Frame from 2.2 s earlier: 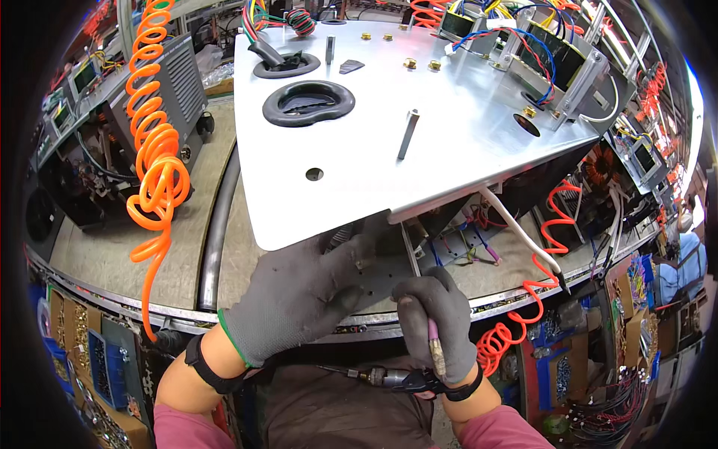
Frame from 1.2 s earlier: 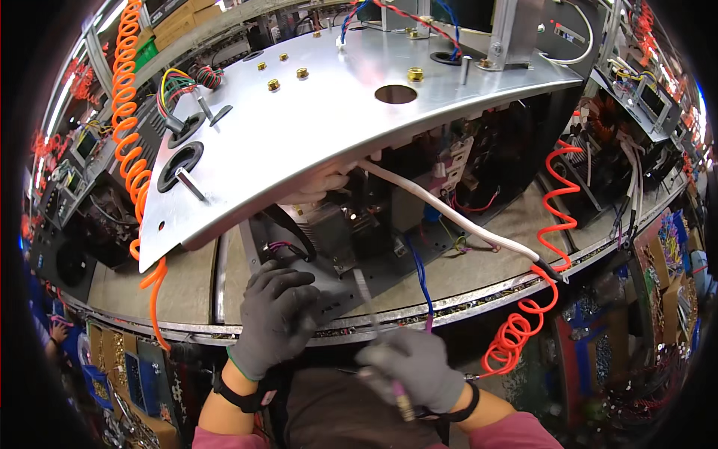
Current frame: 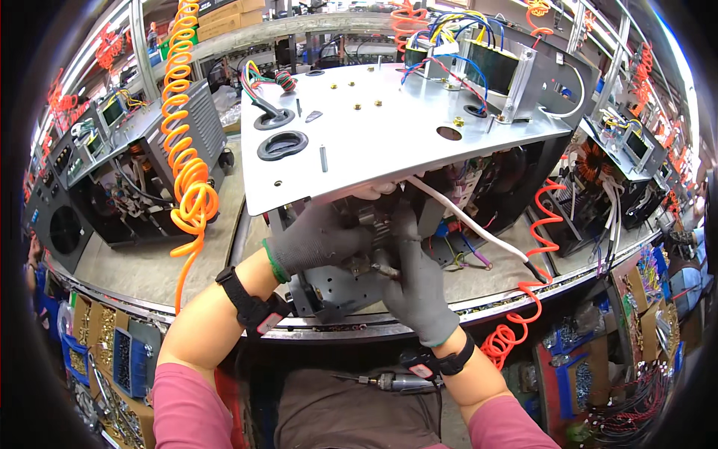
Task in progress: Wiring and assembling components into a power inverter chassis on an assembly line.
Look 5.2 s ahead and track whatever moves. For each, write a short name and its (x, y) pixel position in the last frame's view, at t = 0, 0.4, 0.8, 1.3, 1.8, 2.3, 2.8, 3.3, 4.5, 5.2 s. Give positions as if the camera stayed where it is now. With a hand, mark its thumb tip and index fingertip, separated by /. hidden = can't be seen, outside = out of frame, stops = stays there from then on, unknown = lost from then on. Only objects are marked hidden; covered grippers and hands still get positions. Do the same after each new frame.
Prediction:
long screwdriver with purple taped handle: (365, 263) (378, 252) (381, 256) (383, 271) (477, 317) (434, 283) (398, 299) (411, 296) (397, 291) (388, 298)
left hand: (371, 232)/(375, 206) (377, 258)/(394, 198) (379, 256)/(382, 198) (373, 248)/(379, 216) (356, 250)/(354, 236) (350, 299)/(350, 275) (349, 309)/(353, 298) (350, 311)/(353, 298) (340, 306)/(347, 290) (343, 301)/(349, 289)
right hand: (385, 262)/(404, 206) (384, 266)/(418, 196) (383, 269)/(419, 198) (380, 275)/(402, 219) (510, 312)/(445, 302) (424, 310)/(414, 284) (376, 299)/(382, 283) (390, 279)/(387, 272) (375, 264)/(378, 260) (367, 287)/(373, 280)

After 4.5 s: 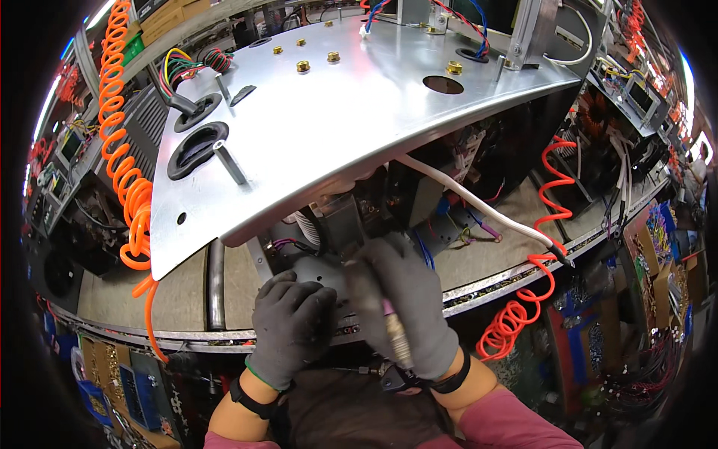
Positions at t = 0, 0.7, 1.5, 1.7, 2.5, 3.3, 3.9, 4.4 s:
long screwdriver with purple taped handle: (384, 297) (375, 302) (382, 304) (381, 301) (366, 292) (378, 304) (368, 302) (357, 312)
right hand: (352, 269)/(357, 262) (350, 293)/(355, 284) (364, 289)/(362, 285) (360, 288)/(361, 283) (343, 277)/(344, 265) (348, 292)/(355, 282) (331, 292)/(344, 283) (321, 307)/(334, 292)

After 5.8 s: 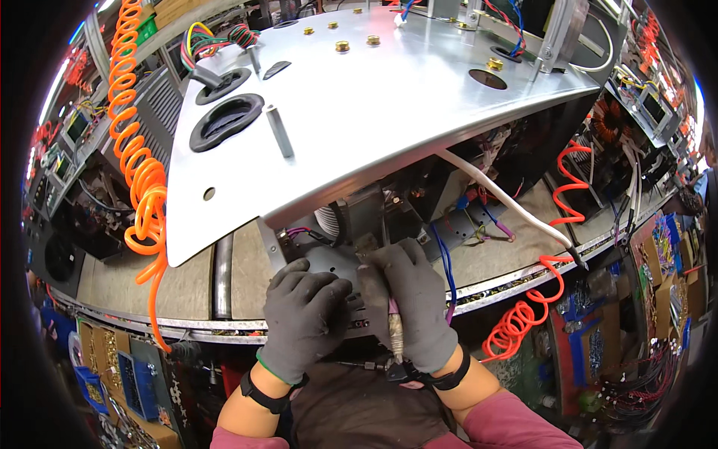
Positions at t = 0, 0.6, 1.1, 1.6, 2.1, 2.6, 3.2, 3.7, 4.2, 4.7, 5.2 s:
long screwdriver with purple taped handle: (392, 292) (411, 285) (392, 290) (396, 310) (392, 324) (380, 297) (384, 298) (381, 299) (379, 291) (377, 294) (373, 286)
right hand: (365, 271)/(370, 261) (379, 268)/(382, 262) (356, 277)/(365, 265) (362, 286)/(371, 274) (355, 295)/(366, 274) (356, 285)/(362, 269) (356, 283)/(363, 271) (352, 291)/(362, 280) (346, 289)/(360, 277) (341, 298)/(355, 286) (346, 282)/(358, 268)

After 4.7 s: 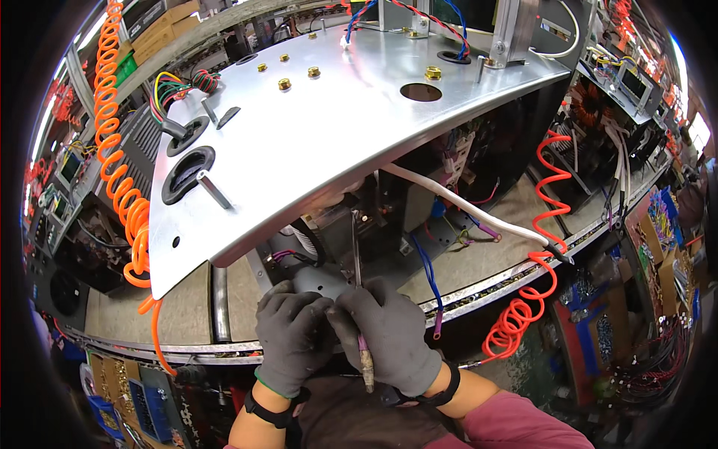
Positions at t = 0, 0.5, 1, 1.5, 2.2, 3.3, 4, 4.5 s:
long screwdriver with purple taped handle: (360, 309) (356, 301) (380, 300) (381, 315) (408, 309) (434, 376) (129, 428) (145, 448)
left hand: (326, 320)/(328, 303) (325, 317)/(326, 302) (328, 322)/(329, 305) (328, 324)/(328, 307) (341, 234)/(328, 198) (376, 220)/(343, 197) outside/(128, 432) outside/(132, 437)
right hand: (326, 315)/(338, 303) (329, 300)/(339, 286) (351, 286)/(354, 281) (344, 325)/(358, 315) (380, 314)/(384, 305) (413, 380)/(413, 376) (368, 326)/(361, 290) (362, 241)/(374, 191)

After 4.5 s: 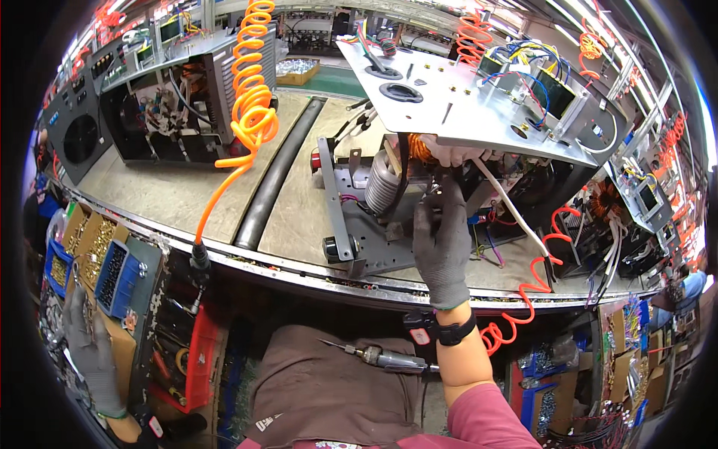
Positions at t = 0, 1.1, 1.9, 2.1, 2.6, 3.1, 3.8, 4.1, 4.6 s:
inverter chassis with silver top plate: (466, 155) (436, 161) (486, 178) (485, 173) (475, 179) (463, 191) (430, 171) (445, 187) (445, 187)
left hand: (94, 324)/(82, 295) (302, 164)/(304, 153) (352, 229)/(329, 204) (352, 220)/(352, 221) (356, 200)/(357, 208) (326, 272)/(320, 281) (311, 259)/(315, 267) (306, 259)/(303, 265) (285, 215)/(284, 199)
right hand: (420, 211)/(446, 179) (520, 119)/(513, 123) (560, 176)/(554, 170) (554, 185)/(551, 177) (568, 154)/(555, 154) (549, 158)/(545, 159) (481, 125)/(477, 117) (619, 265)/(615, 253) (619, 390)/(619, 391)

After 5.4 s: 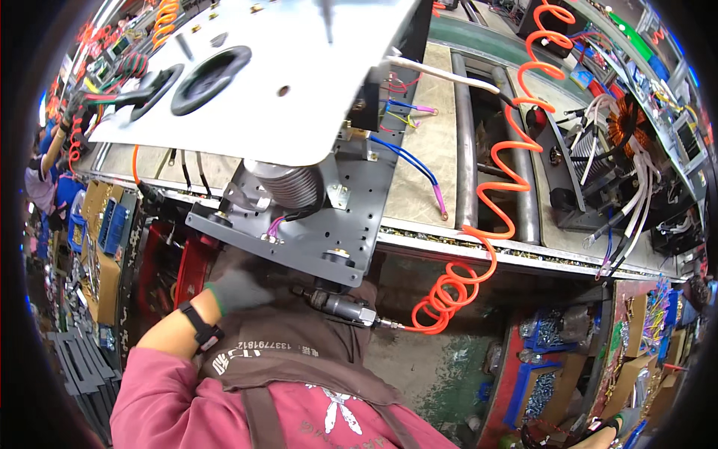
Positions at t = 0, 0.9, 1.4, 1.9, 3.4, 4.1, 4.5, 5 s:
pneumatic screwdriver: (342, 308) (309, 305) (268, 304) stops
short gray insulating sleeve: hidden (509, 304) (419, 182) hidden hidden hidden hidden hidden
thick black cable: (314, 202) (314, 202) (314, 202) (293, 215) (413, 189) (406, 199) (425, 215) (404, 204)
left hand: (284, 287)/(291, 271) (277, 288)/(294, 277) (233, 265)/(239, 218) (276, 266)/(286, 240) (82, 293)/(82, 291) (111, 269)/(109, 260) (113, 270)/(112, 269) (86, 269)/(86, 265)
right hand: (639, 395)/(639, 395) (519, 340)/(525, 326) (435, 212)/(443, 198) (411, 234)/(406, 212) (358, 230)/(396, 215) (353, 236)/(388, 218) (403, 241)/(406, 217) (361, 234)/(391, 218)

